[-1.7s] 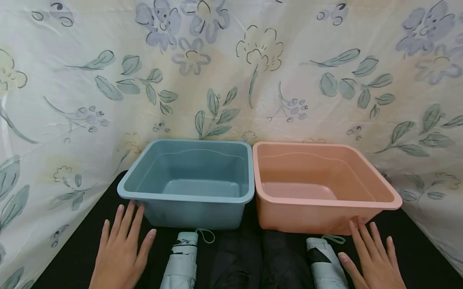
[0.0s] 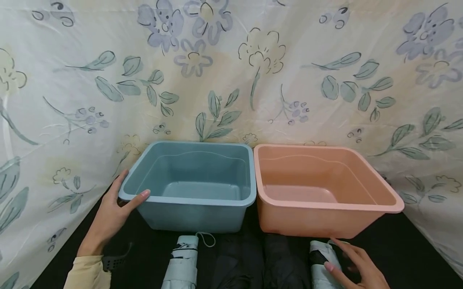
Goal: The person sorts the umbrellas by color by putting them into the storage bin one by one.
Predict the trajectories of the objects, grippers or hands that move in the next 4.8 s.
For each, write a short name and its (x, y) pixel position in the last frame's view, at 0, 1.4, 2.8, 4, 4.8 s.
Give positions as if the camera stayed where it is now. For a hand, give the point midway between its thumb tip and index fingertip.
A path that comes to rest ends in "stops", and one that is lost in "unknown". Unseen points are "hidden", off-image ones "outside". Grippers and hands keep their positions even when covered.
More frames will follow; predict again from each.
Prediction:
light blue folded umbrella: (326, 270) hidden (326, 267) (334, 267) (356, 257)

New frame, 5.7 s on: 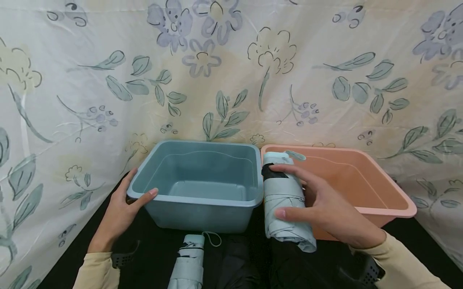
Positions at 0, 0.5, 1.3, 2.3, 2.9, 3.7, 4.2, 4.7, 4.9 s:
light blue folded umbrella: (285, 201) (245, 185) (193, 169) (172, 177) (169, 176) (167, 179) (165, 181) (165, 184) (165, 186)
right hand: (276, 188) (232, 175) (181, 156) (164, 165) (160, 166) (158, 172) stops

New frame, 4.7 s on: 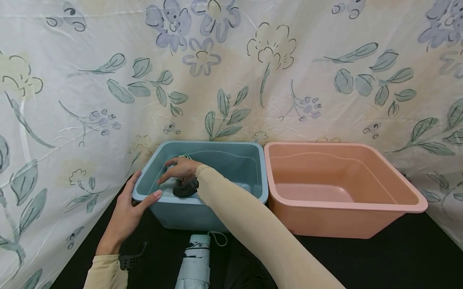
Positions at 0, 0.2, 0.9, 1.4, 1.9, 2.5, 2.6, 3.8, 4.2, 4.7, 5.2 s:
right hand: (162, 174) (161, 173) (161, 170) (170, 169) (189, 168) (219, 183) (228, 187) (306, 242) (309, 244) (298, 252) (292, 258)

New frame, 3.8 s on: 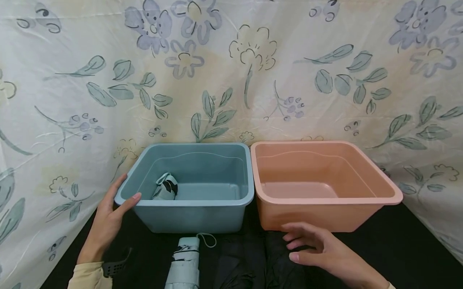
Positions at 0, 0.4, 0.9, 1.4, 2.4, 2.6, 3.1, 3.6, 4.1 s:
black folded umbrella: (284, 266) (284, 266) (284, 266) (283, 264) (281, 259) (280, 259) (280, 259) (279, 258) (284, 255)
right hand: (291, 238) (294, 240) (284, 248) (278, 254) (272, 252) (271, 251) (271, 252) (270, 251) (274, 249)

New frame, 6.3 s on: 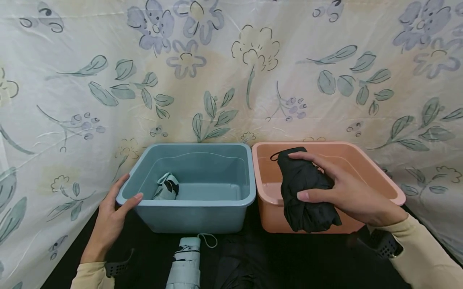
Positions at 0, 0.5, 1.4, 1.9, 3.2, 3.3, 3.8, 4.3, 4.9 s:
black folded umbrella: (305, 191) (289, 165) (273, 170) (273, 174) (271, 180) (270, 180) (270, 180) (269, 184) (270, 187)
right hand: (296, 174) (280, 150) (265, 158) (263, 164) (263, 176) (263, 177) (264, 178) (264, 181) (266, 174)

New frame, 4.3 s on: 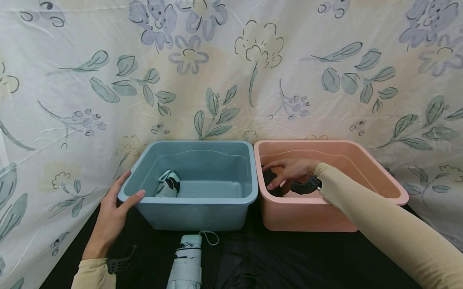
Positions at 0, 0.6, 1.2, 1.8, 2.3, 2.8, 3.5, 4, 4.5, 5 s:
black folded umbrella: (241, 265) (241, 265) (241, 265) (241, 265) (241, 265) (241, 265) (241, 265) (241, 265) (235, 267) (228, 264)
right hand: (266, 179) (268, 172) (270, 168) (280, 171) (279, 215) (257, 238) (235, 254) (229, 257) (227, 260) (221, 259)

